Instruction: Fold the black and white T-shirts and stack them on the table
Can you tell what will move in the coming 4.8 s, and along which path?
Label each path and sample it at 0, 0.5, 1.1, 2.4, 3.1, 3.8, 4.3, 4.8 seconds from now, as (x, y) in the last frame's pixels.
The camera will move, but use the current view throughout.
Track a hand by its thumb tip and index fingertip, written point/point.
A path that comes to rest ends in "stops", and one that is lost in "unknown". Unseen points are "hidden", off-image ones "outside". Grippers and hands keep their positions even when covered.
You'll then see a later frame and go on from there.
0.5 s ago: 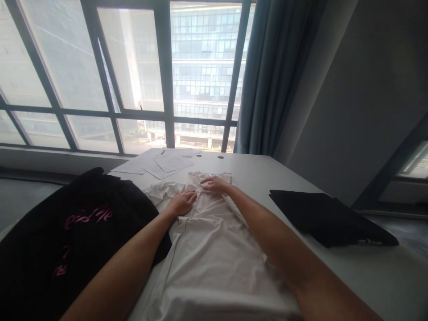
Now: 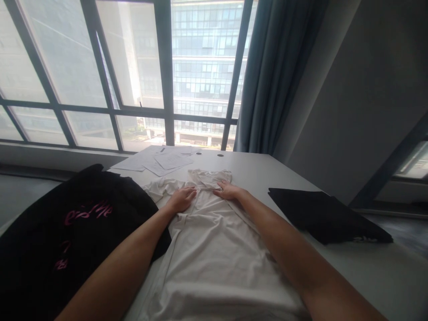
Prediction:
white T-shirt: (214, 243) (213, 230) (217, 217) (226, 215) (232, 213) (231, 215) (229, 217) (232, 235)
left hand: (196, 193)/(198, 193) (198, 200)/(198, 195) (199, 199)/(198, 195) (194, 216)/(192, 215) (229, 279)/(221, 233) (203, 224)/(199, 224) (197, 224)/(192, 232) (191, 226)/(188, 227)
right hand: (212, 192)/(217, 183) (216, 182)/(222, 176) (212, 184)/(218, 180) (261, 227)/(261, 222) (246, 251)/(243, 229) (249, 259)/(243, 250) (243, 266)/(236, 249) (242, 295)/(242, 287)

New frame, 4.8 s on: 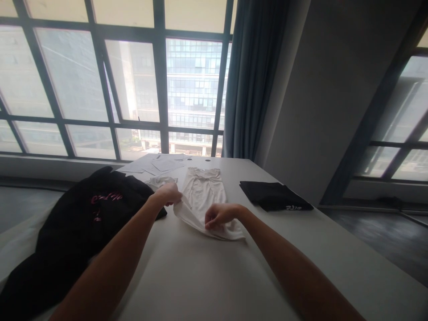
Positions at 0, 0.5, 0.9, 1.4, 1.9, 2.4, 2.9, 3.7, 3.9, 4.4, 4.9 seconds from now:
white T-shirt: (205, 202) (204, 207) (200, 206) (204, 205) (205, 205) (208, 205) (207, 203) (212, 208) stops
left hand: (179, 199)/(177, 200) (179, 212)/(183, 210) (178, 213)/(184, 210) (190, 232)/(200, 225) (185, 236)/(183, 227) (186, 251)/(183, 238) (201, 244)/(206, 217) (197, 249)/(203, 235) (196, 243)/(199, 243) (193, 245)/(195, 240) (185, 230)/(189, 227)
right hand: (207, 229)/(209, 228) (188, 192)/(188, 194) (188, 181)/(189, 183) (194, 194)/(198, 195) (206, 201)/(210, 201) (218, 214)/(214, 212) (212, 217)/(213, 205) (245, 230)/(243, 224) (224, 224)/(224, 209) (220, 225)/(217, 213) (240, 232)/(225, 225)

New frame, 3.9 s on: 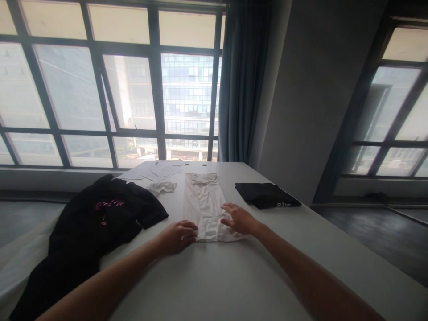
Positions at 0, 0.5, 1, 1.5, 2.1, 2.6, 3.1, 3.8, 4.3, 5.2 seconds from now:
white T-shirt: (208, 207) (207, 208) (208, 208) (205, 207) (209, 213) (207, 223) (205, 219) (203, 214) stops
left hand: (196, 239)/(199, 240) (194, 241)/(196, 237) (186, 229)/(189, 226) (184, 228)/(189, 227) (189, 227)/(187, 230) (188, 225)/(188, 227) (187, 202)/(187, 205) (184, 197)/(182, 193) (205, 221)/(204, 211) (207, 228)/(202, 214)
right hand: (222, 222)/(221, 208) (217, 223)/(215, 213) (236, 228)/(223, 223) (224, 224)/(223, 224) (232, 219)/(232, 220) (229, 220)/(226, 218) (218, 204)/(219, 205) (222, 197)/(221, 191) (203, 215)/(205, 208) (210, 214)/(214, 206)

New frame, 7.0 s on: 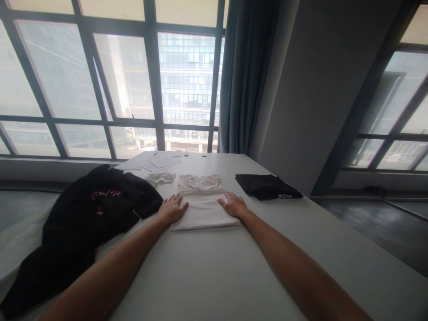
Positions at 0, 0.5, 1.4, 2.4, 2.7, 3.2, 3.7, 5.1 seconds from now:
white T-shirt: (203, 203) (200, 202) (202, 203) (205, 205) (204, 206) (205, 202) (202, 194) (208, 228)
left hand: (189, 203)/(185, 196) (191, 199)/(192, 199) (194, 235)/(202, 208) (194, 206)/(191, 200) (194, 208)/(190, 199) (194, 218)/(195, 218) (187, 202)/(188, 202) (173, 208)/(177, 210)
right hand: (220, 199)/(225, 192) (206, 203)/(206, 196) (212, 235)/(201, 206) (222, 214)/(219, 198) (217, 202)/(217, 196) (218, 199)/(218, 199) (210, 218)/(203, 204) (220, 188)/(219, 189)

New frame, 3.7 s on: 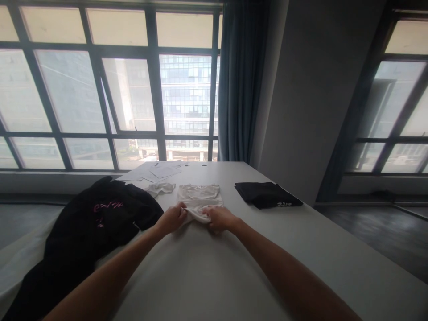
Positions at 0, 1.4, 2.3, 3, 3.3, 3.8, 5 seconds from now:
white T-shirt: (200, 204) (206, 239) (205, 241) (205, 245) (204, 246) (202, 249) (213, 224)
left hand: (185, 213)/(187, 213) (171, 219)/(174, 222) (178, 229)/(179, 228) (172, 233)/(173, 227) (171, 233)/(168, 229) (203, 234)/(202, 221) (208, 229)/(211, 236)
right hand: (208, 229)/(202, 215) (217, 198)/(216, 199) (222, 210)/(215, 206) (218, 211)/(216, 206) (221, 213)/(219, 208) (204, 221)/(204, 212) (201, 218)/(199, 212)

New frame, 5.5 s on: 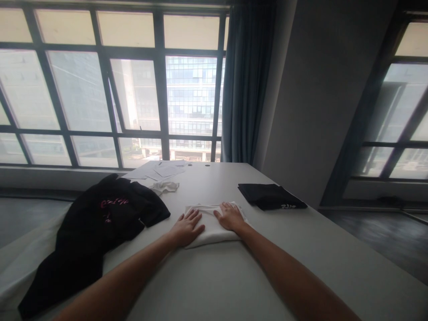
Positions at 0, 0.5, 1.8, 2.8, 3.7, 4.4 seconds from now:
white T-shirt: (213, 225) (216, 223) (247, 187) hidden (268, 190) (268, 190)
left hand: (204, 226)/(202, 215) (194, 216)/(189, 209) (194, 218)/(191, 212) (194, 218)/(191, 212) (195, 219)/(191, 212) (142, 202)/(139, 202)
right hand: (214, 211)/(220, 205) (225, 211)/(235, 214) (256, 175)/(253, 170) unknown

